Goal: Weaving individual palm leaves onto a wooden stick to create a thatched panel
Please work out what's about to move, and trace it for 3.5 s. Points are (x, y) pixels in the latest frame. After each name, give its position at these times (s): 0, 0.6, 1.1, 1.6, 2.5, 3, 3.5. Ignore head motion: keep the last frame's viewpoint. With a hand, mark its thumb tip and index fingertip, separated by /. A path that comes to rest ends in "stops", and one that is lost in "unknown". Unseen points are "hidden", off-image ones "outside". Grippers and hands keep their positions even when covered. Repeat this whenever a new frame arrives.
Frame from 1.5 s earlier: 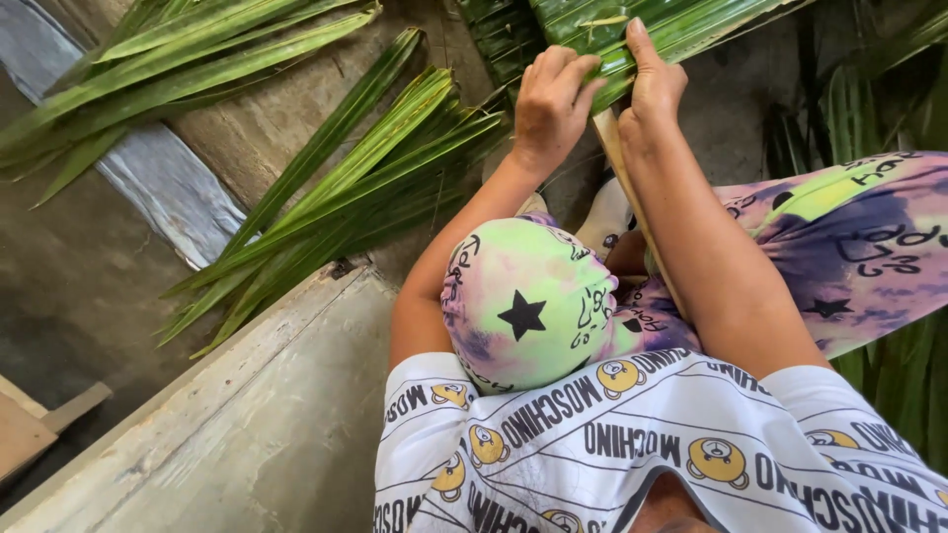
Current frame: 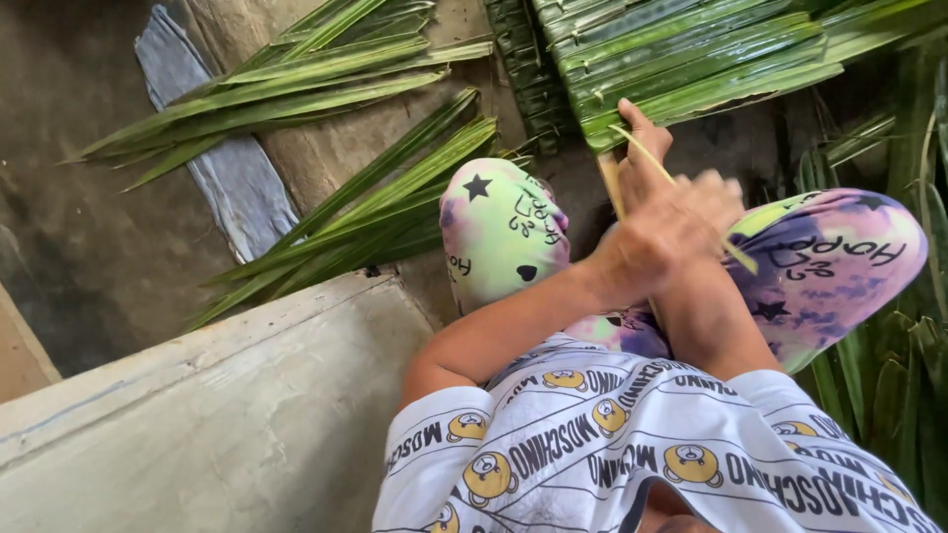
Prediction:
thin pale stitching strip: (684, 192) (641, 210) (645, 226) (640, 225) (647, 225) (646, 226) (653, 234)
green palm thatch panel on wooden stick: (681, 56) (670, 58) (668, 59) (667, 64) (661, 67) (665, 66) (669, 64)
left hand: (702, 234)/(731, 212) (686, 212)/(689, 216) (693, 235)/(694, 245) (685, 232)/(690, 238) (684, 232)/(683, 243) (688, 236)/(687, 245) (705, 245)/(711, 244)
right hand: (626, 107)/(622, 116) (620, 101)/(624, 108) (620, 101)/(621, 109) (661, 89)/(649, 100) (701, 104)/(690, 109) (704, 97)/(697, 112) (685, 92)/(666, 118)

